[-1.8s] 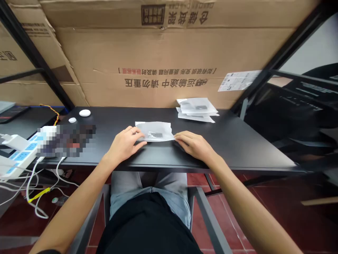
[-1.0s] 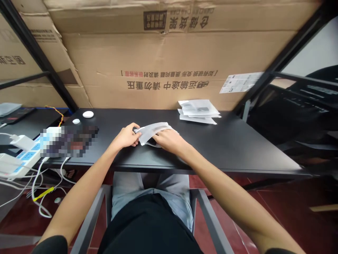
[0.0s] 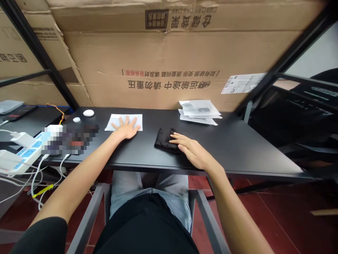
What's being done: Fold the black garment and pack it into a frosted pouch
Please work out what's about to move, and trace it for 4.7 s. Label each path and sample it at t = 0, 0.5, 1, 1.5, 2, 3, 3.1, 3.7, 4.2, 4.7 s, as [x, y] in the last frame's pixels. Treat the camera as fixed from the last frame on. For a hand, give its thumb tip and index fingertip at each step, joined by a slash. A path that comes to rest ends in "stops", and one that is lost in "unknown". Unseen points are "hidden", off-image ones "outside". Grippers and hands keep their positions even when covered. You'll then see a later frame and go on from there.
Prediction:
frosted plastic pouch: [124, 122] [119, 115] stops
black garment: [167, 140] [162, 141] [167, 139] [150, 139] [153, 140] [150, 138] [148, 137] [148, 148] [150, 148] [149, 143]
left hand: [140, 125]/[136, 118] [137, 114]/[134, 106] [165, 141]/[163, 141] [133, 141]/[130, 134] [135, 135]/[136, 133] [128, 126]/[132, 124] [125, 127]/[131, 124] [128, 152]/[129, 150] [139, 127]/[143, 124] [142, 152]/[144, 137]
right hand: [179, 145]/[168, 143] [168, 148]/[162, 142] [176, 137]/[174, 138] [166, 142]/[164, 138] [168, 145]/[163, 142] [176, 130]/[174, 130] [180, 132]/[178, 131] [176, 156]/[178, 158] [174, 123]/[172, 122] [155, 160]/[157, 138]

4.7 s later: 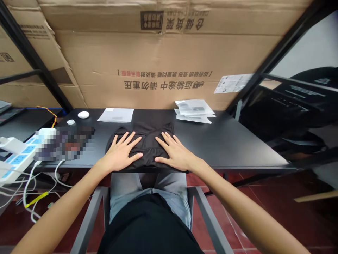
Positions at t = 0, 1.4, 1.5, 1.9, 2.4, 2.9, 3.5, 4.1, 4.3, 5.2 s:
frosted plastic pouch: [194, 107] [155, 124] [154, 128] [154, 133] [151, 132] [150, 131] [156, 132] [159, 133] [160, 132] [128, 109]
black garment: [148, 143] [151, 150] stops
left hand: [141, 152]/[142, 137] [145, 138]/[149, 128] [146, 138]/[151, 133] [142, 140]/[148, 139] [169, 140]/[169, 140] [169, 140]/[168, 141] [134, 139]/[133, 139] [152, 128]/[151, 130] [155, 130]/[150, 126] [117, 110]/[113, 108]
right hand: [155, 159]/[155, 137] [164, 129]/[164, 131] [161, 133]/[161, 134] [174, 141]/[169, 140] [173, 143]/[170, 143] [174, 141]/[171, 144] [180, 138]/[178, 141] [169, 142]/[162, 139] [160, 141]/[152, 137] [173, 138]/[163, 139]

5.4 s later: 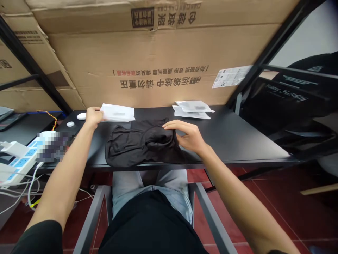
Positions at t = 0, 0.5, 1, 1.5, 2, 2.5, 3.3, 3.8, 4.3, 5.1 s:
black garment: [160, 137] [168, 125] [168, 135] [162, 136] [156, 136] [144, 138] [149, 144] [150, 145] [150, 143] [149, 141]
left hand: [106, 112]/[103, 109] [149, 122]/[149, 115] [165, 135]/[165, 129] [155, 133]/[158, 121] [148, 141]/[146, 131] [116, 136]/[115, 126] [122, 156]/[127, 144] [125, 164]/[129, 150] [132, 138]/[138, 135] [141, 148]/[136, 133]
right hand: [172, 131]/[164, 131] [179, 121]/[171, 118] [174, 125]/[168, 125] [170, 141]/[169, 142] [169, 141]/[167, 142] [168, 133]/[165, 126] [184, 160]/[169, 152] [182, 157]/[173, 155] [172, 137]/[171, 138] [160, 162]/[161, 137]

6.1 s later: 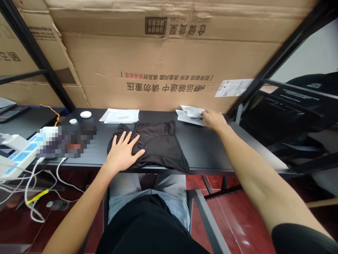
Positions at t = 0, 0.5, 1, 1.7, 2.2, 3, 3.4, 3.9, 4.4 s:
frosted plastic pouch: [195, 111] [161, 119] [153, 137] [151, 134] [151, 136] [156, 136] [157, 136] [160, 134] [154, 134]
left hand: [143, 150]/[139, 135] [143, 150]/[130, 128] [143, 150]/[134, 130] [167, 145]/[167, 142] [173, 144]/[175, 146] [134, 142]/[133, 143] [142, 146]/[142, 141] [147, 130]/[145, 131] [145, 132]/[138, 137]
right hand: [202, 114]/[202, 117] [175, 126]/[171, 126] [176, 145]/[164, 141] [176, 145]/[176, 147] [177, 146]/[180, 150] [177, 145]/[180, 148] [177, 144]/[181, 147] [174, 145]/[169, 138] [162, 141]/[157, 142]

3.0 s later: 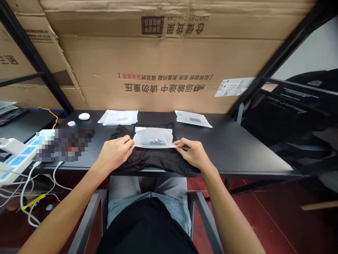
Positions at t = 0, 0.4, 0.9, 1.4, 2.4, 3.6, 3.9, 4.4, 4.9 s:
frosted plastic pouch: [154, 138] [155, 138] [155, 136] [149, 137] hidden [121, 118] stops
black garment: hidden hidden [157, 140] [162, 137] [171, 133] [161, 135] [160, 140] [157, 139] [147, 140]
left hand: [132, 144]/[131, 145] [140, 148]/[141, 142] [145, 131]/[143, 132] [143, 134]/[136, 139] unknown
right hand: [176, 146]/[180, 150] [176, 146]/[180, 149] [172, 147]/[167, 140] [161, 143]/[155, 144] [185, 138]/[178, 132] [176, 139]/[175, 135] [174, 143]/[172, 143] [172, 142]/[172, 145] [172, 137]/[170, 131]

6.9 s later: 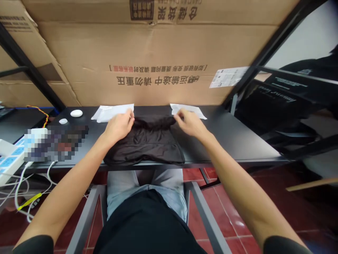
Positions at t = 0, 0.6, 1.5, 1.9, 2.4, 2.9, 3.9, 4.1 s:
frosted plastic pouch: [188, 110] [188, 110] [188, 110] [187, 111] [146, 125] [147, 133] [153, 129] [150, 131]
black garment: [148, 140] [141, 140] [138, 140] [145, 140] [150, 150] stops
left hand: [133, 120]/[133, 118] [135, 117]/[135, 116] [127, 114]/[131, 116] [140, 123]/[149, 118] [148, 139]/[161, 133] [152, 142]/[159, 136] [137, 133]/[135, 136] [129, 139]/[128, 139]
right hand: [175, 117]/[174, 118] [152, 136]/[153, 125] [154, 148]/[148, 137] [192, 117]/[191, 110] [161, 132]/[158, 132] [169, 139]/[165, 142] [176, 132]/[173, 136] [176, 134]/[174, 137]

